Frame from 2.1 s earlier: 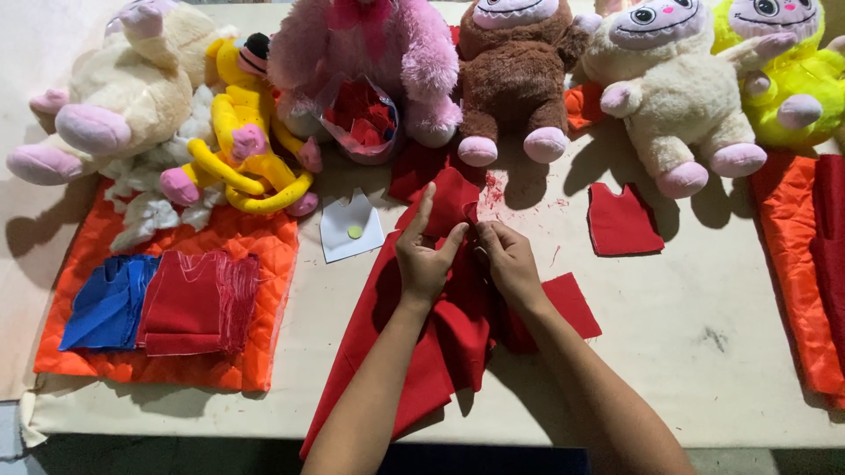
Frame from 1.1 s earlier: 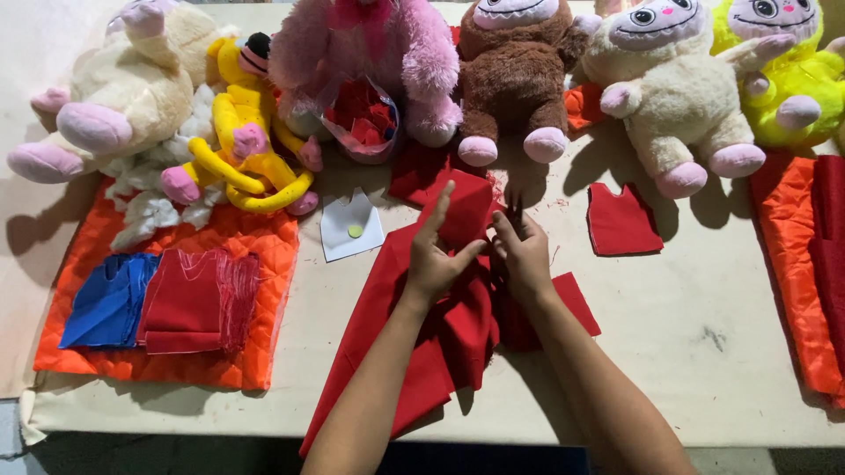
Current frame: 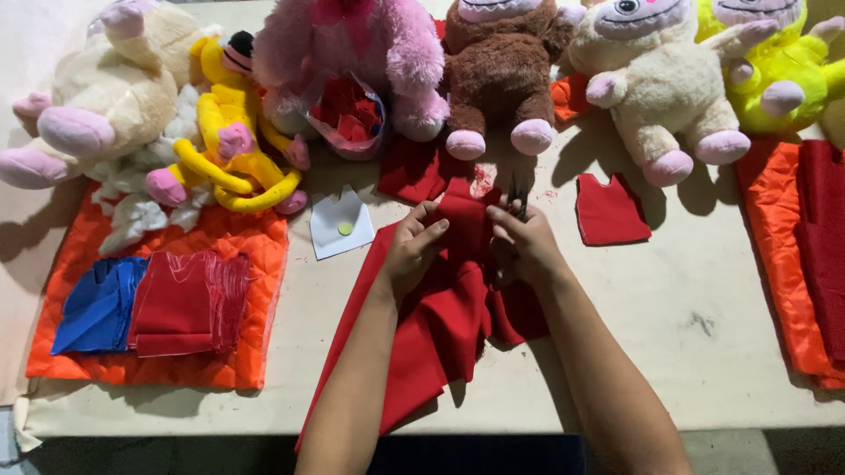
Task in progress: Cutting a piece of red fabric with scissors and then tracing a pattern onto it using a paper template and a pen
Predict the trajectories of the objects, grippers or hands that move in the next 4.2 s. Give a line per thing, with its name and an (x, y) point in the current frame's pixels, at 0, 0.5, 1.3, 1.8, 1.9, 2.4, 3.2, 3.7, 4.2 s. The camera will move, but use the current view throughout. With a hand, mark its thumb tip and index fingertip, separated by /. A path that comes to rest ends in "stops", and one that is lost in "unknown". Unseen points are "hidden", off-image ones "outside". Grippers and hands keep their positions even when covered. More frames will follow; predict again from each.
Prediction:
large red fabric sheet: (420, 323) (420, 323) (420, 323) (420, 323) (420, 323) (420, 323) (429, 325) (435, 329) (444, 336)
small red vest-shaped fabric piece: (463, 224) (598, 213) (604, 212) (603, 213) (602, 212) (613, 217) stops
small scissors (thread snips): (516, 208) (641, 188) (630, 191) (629, 191) (626, 193) (560, 228) (559, 291) (558, 331) (712, 305)
left hand: (445, 227)/(444, 216) (456, 228)/(458, 219) (460, 231)/(462, 220) (462, 232)/(463, 221) (462, 232)/(463, 221) (462, 234)/(464, 225) (484, 254)/(480, 241) (473, 244)/(466, 235) (479, 309)/(463, 243)
right hand: (482, 205)/(496, 210) (620, 185)/(621, 180) (627, 190)/(634, 183) (625, 193)/(634, 185) (629, 199)/(637, 183) (555, 243)/(555, 206) (530, 344)/(525, 288) (580, 350)/(557, 326) (708, 323)/(700, 320)

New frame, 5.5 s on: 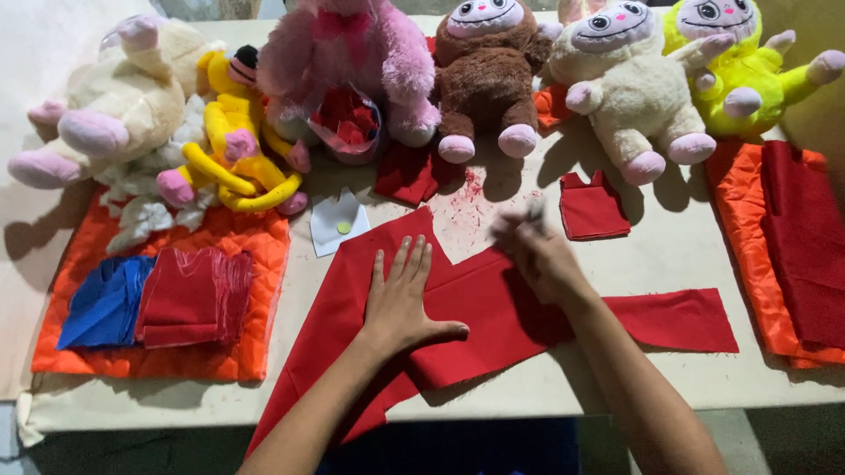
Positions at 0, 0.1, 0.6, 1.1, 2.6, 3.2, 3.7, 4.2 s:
large red fabric sheet: (436, 321) (431, 321) (431, 321) (431, 321) (418, 327) (429, 321) (424, 322) (414, 319)
small scissors (thread snips): (535, 220) (546, 221) (520, 211) stops
white paper template: (339, 223) (339, 223) (339, 223) (355, 217) (487, 282) stops
small yellow marking chalk: (343, 227) (343, 227) (343, 227) hidden hidden (499, 260) (495, 249) (507, 235)
left hand: (469, 335)/(430, 248) (467, 335)/(427, 247) (458, 280)/(429, 245) (346, 222)/(302, 199) (493, 299)/(455, 254) (439, 240)/(406, 214) (436, 255)/(404, 224) (512, 309)/(504, 268)
right hand: (515, 224)/(507, 212) (529, 210)/(522, 197) (503, 216)/(508, 190) (520, 214)/(532, 180) (501, 277)/(496, 266) (490, 262)/(486, 260) (495, 255)/(495, 246) (504, 236)/(509, 235)

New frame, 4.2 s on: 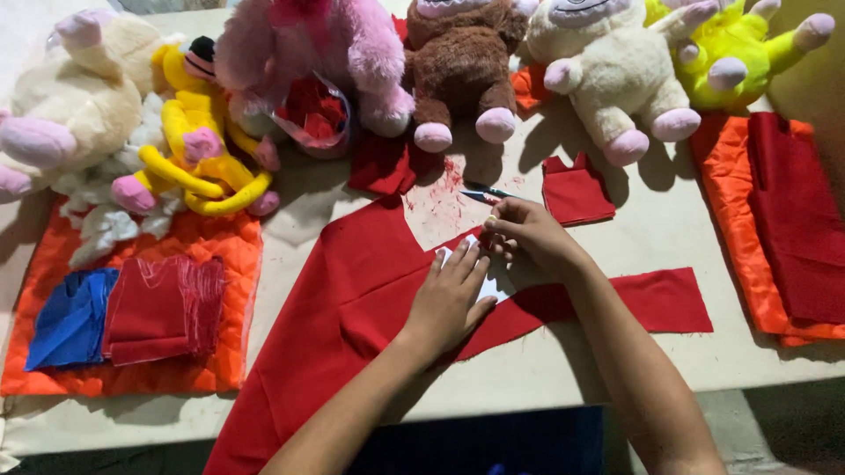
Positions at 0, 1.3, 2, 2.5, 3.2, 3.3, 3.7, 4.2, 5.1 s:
small yellow marking chalk: (490, 224) (517, 208) (512, 211) (511, 206) (506, 206) (505, 207) (504, 209) (503, 210) (486, 249)
right hand: (486, 226)/(491, 224) (512, 212)/(513, 212) (507, 218)/(507, 212) (515, 209)/(511, 199) (505, 209)/(505, 198) (506, 209)/(505, 198) (504, 211)/(504, 200) (505, 211)/(504, 202) (491, 251)/(487, 242)

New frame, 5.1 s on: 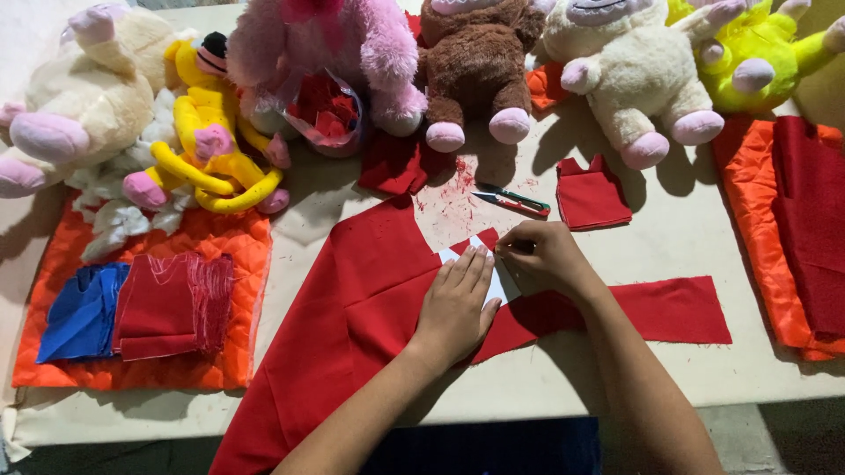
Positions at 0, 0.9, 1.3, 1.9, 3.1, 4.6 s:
small yellow marking chalk: (498, 252) (506, 233) (509, 224) hidden hidden (463, 250)
left hand: (499, 301)/(492, 261) (498, 307)/(488, 270) (500, 302)/(491, 266) (487, 321)/(480, 310) (491, 308)/(478, 298) (481, 313)/(470, 304)
right hand: (503, 254)/(499, 245) (485, 211)/(485, 200) (514, 229)/(507, 217) (481, 233)/(480, 243) (474, 241)/(477, 248) (468, 255)/(475, 257)

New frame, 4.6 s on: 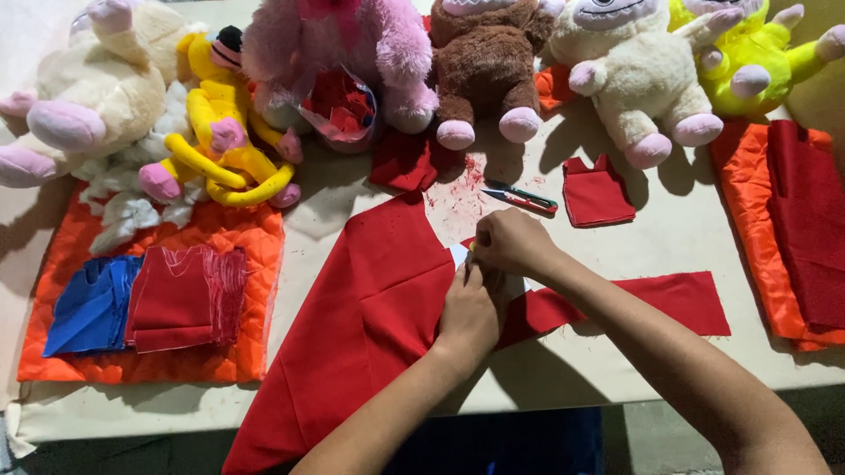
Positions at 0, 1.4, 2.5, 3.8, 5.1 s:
small yellow marking chalk: (473, 245) (460, 237) hidden hidden (540, 289)
left hand: (489, 307)/(477, 299) (488, 310)/(479, 306) (504, 277)/(508, 276) (512, 276)/(495, 275) (512, 273)/(499, 277)
right hand: (477, 250)/(484, 253) (462, 237)/(469, 240) (565, 307)/(552, 298) (516, 311)/(509, 315) (548, 294)/(542, 288)

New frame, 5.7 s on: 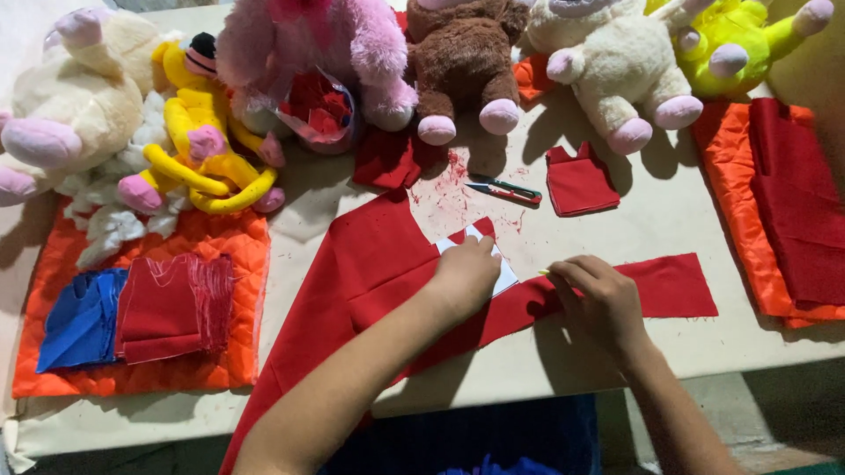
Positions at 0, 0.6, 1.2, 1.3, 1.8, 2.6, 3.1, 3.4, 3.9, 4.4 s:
small yellow marking chalk: (545, 272) (549, 272) hidden hidden hidden hidden hidden (522, 214) hidden hidden
left hand: (492, 268)/(486, 265) (484, 288)/(491, 265) (493, 295)/(488, 271) (495, 292)/(487, 268) (504, 309)/(494, 300) (496, 305)/(494, 304) (493, 299)/(494, 292) (491, 279)/(489, 272) (475, 261)/(487, 266) (471, 267)/(482, 257)
right hand: (552, 279)/(551, 270) (550, 277)/(554, 272) (442, 230)/(438, 225) (438, 230)/(433, 230) (437, 238)/(437, 232) (438, 258)/(442, 249) (439, 263)/(439, 258) (529, 213)/(520, 202) (467, 292)/(478, 287) (448, 277)/(470, 269)

